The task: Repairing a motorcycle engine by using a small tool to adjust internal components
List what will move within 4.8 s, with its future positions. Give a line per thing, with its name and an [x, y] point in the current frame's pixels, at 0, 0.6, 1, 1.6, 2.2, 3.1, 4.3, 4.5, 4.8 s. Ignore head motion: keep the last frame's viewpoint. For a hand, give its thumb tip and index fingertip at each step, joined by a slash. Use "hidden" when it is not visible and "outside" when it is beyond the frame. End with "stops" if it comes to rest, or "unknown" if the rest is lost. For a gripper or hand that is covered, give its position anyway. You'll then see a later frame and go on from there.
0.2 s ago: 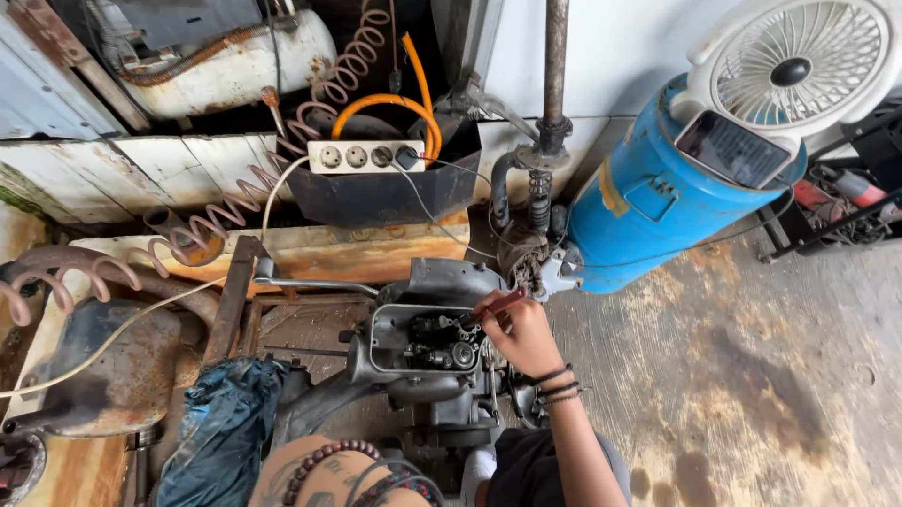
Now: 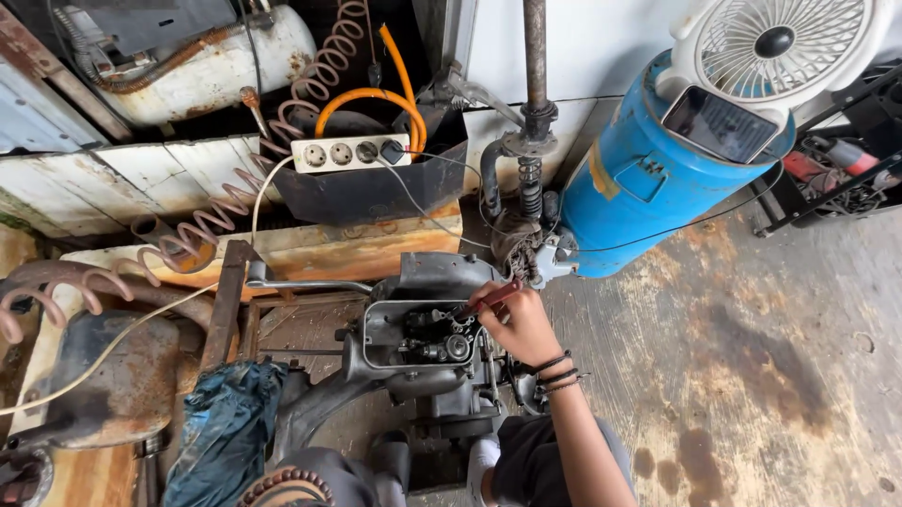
small red-handled tool: [489, 299] [490, 286] [467, 288] [501, 283] [495, 297] [487, 296] [500, 287] [509, 294] [505, 301]
left hand: [381, 472]/[443, 464] [421, 290]/[423, 273] [401, 284]/[406, 292] [407, 294]/[396, 303] stops
right hand: [481, 308]/[473, 306] [477, 298]/[476, 296] [465, 286]/[452, 290] [498, 283]/[494, 276] [490, 301]/[486, 295] [476, 298]/[478, 294] [491, 289]/[487, 303] [504, 286]/[503, 313] [506, 288]/[508, 315]

